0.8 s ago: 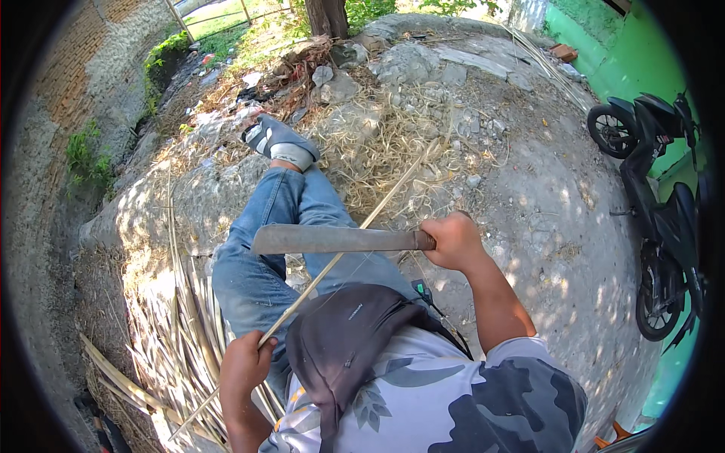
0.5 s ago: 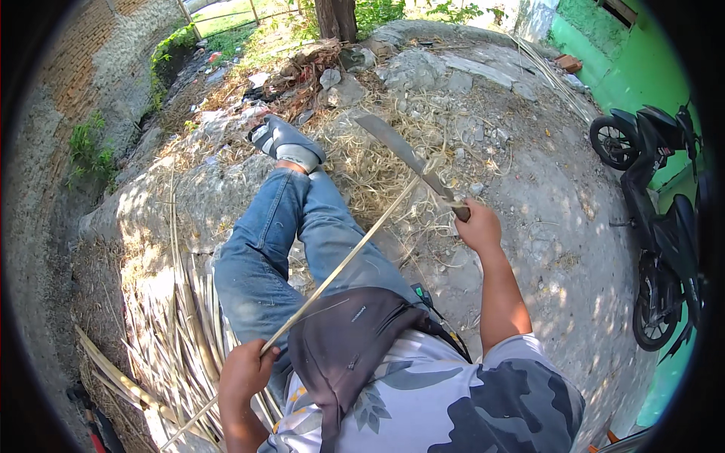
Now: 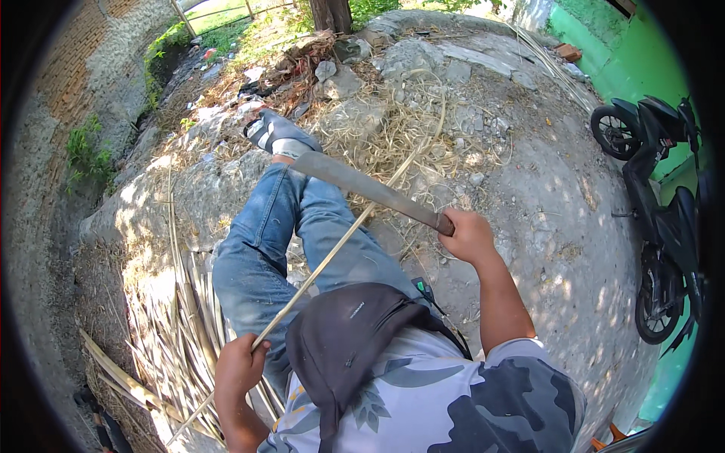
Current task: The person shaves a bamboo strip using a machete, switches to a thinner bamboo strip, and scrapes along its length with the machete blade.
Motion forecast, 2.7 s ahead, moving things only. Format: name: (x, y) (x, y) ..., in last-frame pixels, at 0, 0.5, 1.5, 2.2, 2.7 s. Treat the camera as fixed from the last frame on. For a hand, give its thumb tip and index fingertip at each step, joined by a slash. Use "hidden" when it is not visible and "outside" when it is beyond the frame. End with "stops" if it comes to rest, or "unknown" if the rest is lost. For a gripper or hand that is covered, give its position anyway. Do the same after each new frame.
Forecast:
machete with wooden handle: (374, 191) (408, 156) (488, 149) (508, 151) (493, 211)
long pale bamboo strip: (306, 285) (307, 288) (303, 262) (232, 211) (232, 207)
left hand: (267, 345)/(261, 346) (266, 350)/(257, 354) (242, 366)/(238, 371) (223, 334)/(230, 344) (227, 330)/(239, 339)
right hand: (441, 233)/(447, 224) (450, 217)/(453, 207) (481, 203)/(486, 201) (475, 190)/(475, 197) (482, 212)/(481, 223)

